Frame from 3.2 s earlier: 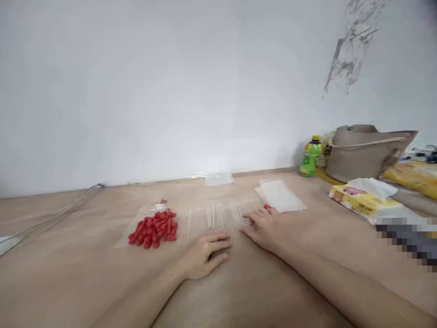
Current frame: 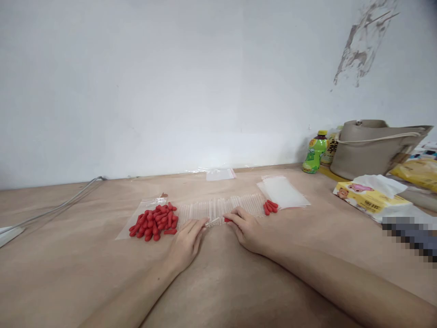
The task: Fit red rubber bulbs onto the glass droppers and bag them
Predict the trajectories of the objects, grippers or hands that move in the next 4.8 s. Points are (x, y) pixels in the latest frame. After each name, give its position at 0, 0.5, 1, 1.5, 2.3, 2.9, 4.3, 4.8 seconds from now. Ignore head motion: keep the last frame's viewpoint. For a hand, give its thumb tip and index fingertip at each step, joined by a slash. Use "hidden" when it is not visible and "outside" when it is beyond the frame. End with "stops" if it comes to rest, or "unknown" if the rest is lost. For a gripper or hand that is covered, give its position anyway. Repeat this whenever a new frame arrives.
red rubber bulb: (227, 220) (229, 223) (228, 225) (230, 225) (230, 231) (233, 227) (230, 229) (254, 172)
clear glass dropper tube: (213, 222) (216, 225) (216, 226) (217, 226) (219, 231) (219, 229) (218, 231) (243, 188)
left hand: (203, 230)/(211, 224) (206, 231)/(214, 226) (211, 232)/(218, 225) (208, 232)/(216, 225) (206, 236)/(222, 226) (212, 234)/(220, 224) (214, 235)/(219, 232) (210, 232)/(213, 216)
right hand: (232, 223)/(224, 219) (229, 226)/(222, 223) (226, 228)/(219, 226) (230, 228)/(223, 226) (230, 233)/(226, 235) (230, 229)/(229, 227) (227, 233)/(223, 232) (250, 174)/(247, 169)

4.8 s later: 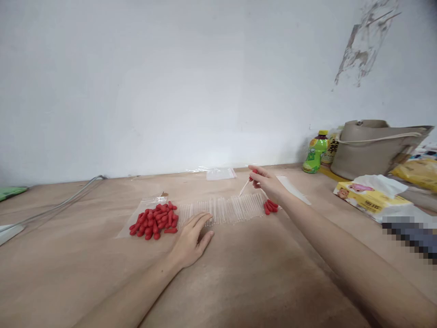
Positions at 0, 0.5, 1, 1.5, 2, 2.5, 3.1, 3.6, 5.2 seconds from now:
red rubber bulb: (254, 171) (240, 191) (241, 196) stops
clear glass dropper tube: (244, 188) (243, 205) (246, 209) stops
red rubber bulb: hidden hidden hidden hidden hidden (235, 209) (244, 211) (229, 222) (230, 222)
clear glass dropper tube: hidden hidden hidden hidden (211, 208) (213, 218) (213, 221) (217, 223) (216, 225)
clear plastic zip bag: (288, 189) (288, 189) (288, 189) (288, 189) (281, 188) (258, 202) (245, 198) (247, 200) hidden
left hand: (210, 231)/(213, 215) (211, 232)/(215, 221) (210, 231)/(211, 222) (208, 205)/(204, 207) (211, 202)/(207, 205) (204, 225)/(209, 221) (206, 224)/(210, 223) (207, 228)/(213, 224) (205, 229)/(213, 225)
right hand: (250, 173)/(248, 168) (239, 194)/(238, 189) (267, 201)/(271, 203) (276, 205)/(275, 205) (268, 194)/(272, 196) (236, 209)/(232, 204) (240, 210)/(238, 210) (228, 223)/(224, 222) unknown

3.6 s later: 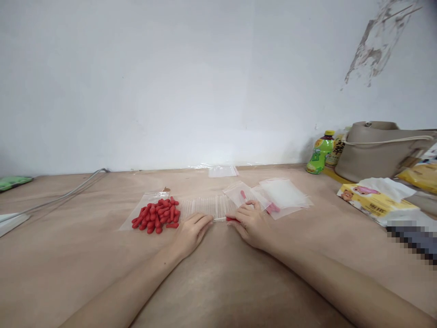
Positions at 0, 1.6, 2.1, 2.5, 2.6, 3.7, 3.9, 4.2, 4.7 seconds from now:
clear glass dropper tube: (218, 220) (218, 222) (218, 221) (217, 221) (217, 222) (223, 226) stops
clear plastic zip bag: (250, 198) hidden (268, 198) (296, 192) (305, 197) stops
left hand: (209, 224)/(215, 220) (207, 225)/(215, 222) (207, 225)/(216, 222) (207, 225)/(215, 222) (208, 225)/(215, 221) (215, 232)/(221, 226) stops

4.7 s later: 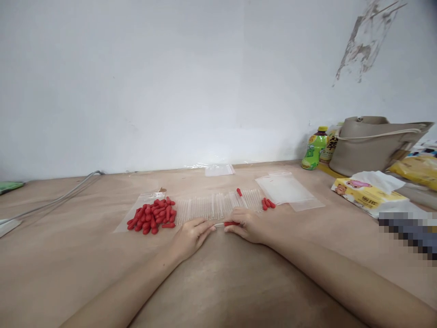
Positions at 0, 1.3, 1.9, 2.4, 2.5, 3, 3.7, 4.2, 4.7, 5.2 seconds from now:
red rubber bulb: (231, 223) (252, 177) (243, 192) stops
clear glass dropper tube: (218, 225) (249, 193) (248, 203) stops
red rubber bulb: hidden hidden (273, 205) (272, 205) (273, 206) (272, 185) (227, 220) (227, 222) (227, 225) (227, 229)
clear glass dropper tube: hidden hidden hidden hidden hidden (214, 194) (214, 220) (216, 222) (217, 226) (217, 228)
left hand: (212, 229)/(217, 226) (213, 228)/(218, 224) (208, 224)/(209, 225) (217, 200)/(208, 204) (216, 199)/(207, 203) (210, 198)/(209, 201) (202, 226)/(213, 219) (206, 228)/(218, 220) (206, 233)/(219, 223) (207, 233)/(220, 225)
right hand: (226, 230)/(224, 229) (246, 179)/(246, 176) (258, 190)/(263, 192) (270, 204)/(275, 205) (269, 204)/(275, 205) (268, 191)/(273, 195) (228, 223)/(221, 220) (227, 224)/(221, 222) (228, 226)/(223, 225) (227, 232)/(222, 229)

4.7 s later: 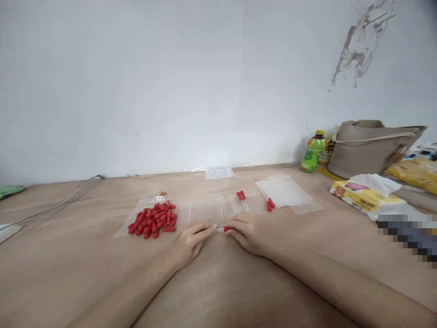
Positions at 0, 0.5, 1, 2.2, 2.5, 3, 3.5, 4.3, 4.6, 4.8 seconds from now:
red rubber bulb: (227, 229) (228, 232) (234, 229) (252, 184) (246, 192) stops
clear glass dropper tube: (218, 230) (218, 232) (219, 231) (252, 198) (250, 204) (254, 204) stops
red rubber bulb: hidden hidden (273, 203) hidden hidden (272, 204) (272, 203) (244, 193) (236, 218) (235, 220)
clear glass dropper tube: hidden hidden hidden hidden hidden hidden hidden (218, 210) (219, 218) (219, 219)
left hand: (207, 236)/(220, 226) (208, 236)/(221, 228) (210, 237)/(218, 230) (210, 233)/(215, 226) (209, 233)/(215, 228) (224, 208)/(220, 209) (238, 201)/(226, 204) (214, 213)/(215, 210) (206, 225)/(214, 219) (206, 225)/(214, 218)
right hand: (229, 230)/(224, 229) (227, 235)/(223, 232) (232, 232)/(228, 231) (249, 186)/(249, 186) (245, 187)/(248, 187) (271, 202)/(274, 199) (270, 201)/(274, 198) (245, 196)/(243, 191) (236, 221)/(230, 219) (235, 222)/(229, 220)

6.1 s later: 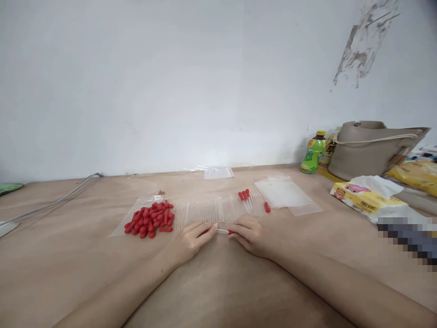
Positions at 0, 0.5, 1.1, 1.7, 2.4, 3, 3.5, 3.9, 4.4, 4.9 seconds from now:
red rubber bulb: (233, 232) (234, 224) (233, 227) (231, 229) (229, 225) (236, 224) (232, 220) (252, 176) (251, 189) (252, 192)
clear glass dropper tube: (221, 231) (218, 226) (219, 229) (219, 229) (217, 227) (219, 227) (218, 227) (250, 197) (254, 205) (255, 205)
left hand: (207, 233)/(221, 228) (209, 229)/(211, 225) (211, 232)/(212, 229) (212, 232)/(215, 229) (211, 230)/(214, 229) (213, 233)/(214, 230) (211, 231)/(213, 229) (211, 228)/(214, 214) (210, 227)/(213, 219) (216, 212)/(212, 213)
right hand: (233, 235)/(225, 231) (235, 226)/(229, 225) (232, 229)/(229, 228) (228, 232)/(225, 230) (229, 226)/(221, 227) (227, 224)/(226, 230) (227, 223)/(226, 221) (250, 175)/(250, 167) (248, 188)/(249, 186) (267, 205)/(273, 204)

